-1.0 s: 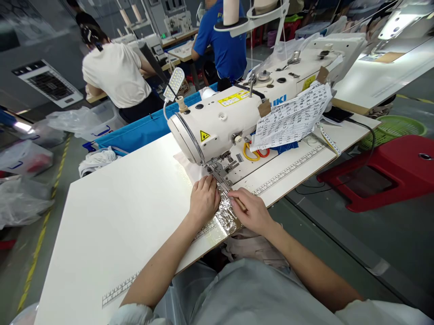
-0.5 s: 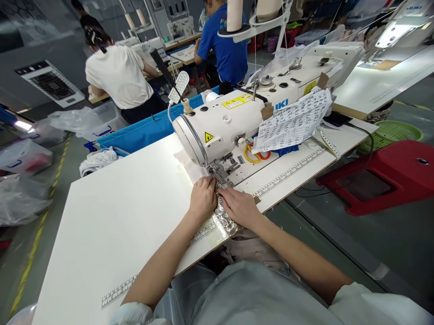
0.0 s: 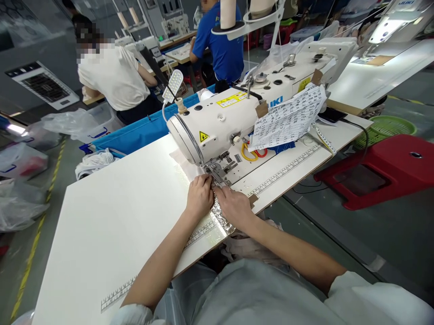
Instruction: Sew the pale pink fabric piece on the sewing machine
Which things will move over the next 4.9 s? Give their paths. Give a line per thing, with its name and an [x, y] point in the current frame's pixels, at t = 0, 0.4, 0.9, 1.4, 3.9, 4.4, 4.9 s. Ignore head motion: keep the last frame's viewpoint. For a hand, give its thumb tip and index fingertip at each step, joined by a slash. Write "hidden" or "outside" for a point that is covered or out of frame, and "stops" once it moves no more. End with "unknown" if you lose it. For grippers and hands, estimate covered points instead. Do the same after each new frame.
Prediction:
pale pink fabric piece: [191, 170] [187, 167] hidden hidden hidden hidden [273, 261]
scissors with red and yellow handles: [252, 153] [252, 153] [252, 153] [252, 159] hidden hidden [321, 274]
left hand: [208, 187]/[212, 178] [205, 185]/[209, 176] [200, 169]/[201, 172] [200, 169]/[200, 170] unknown
right hand: [222, 196]/[217, 189] [222, 196]/[216, 190] [236, 170]/[234, 167] [257, 156]/[260, 154] unknown

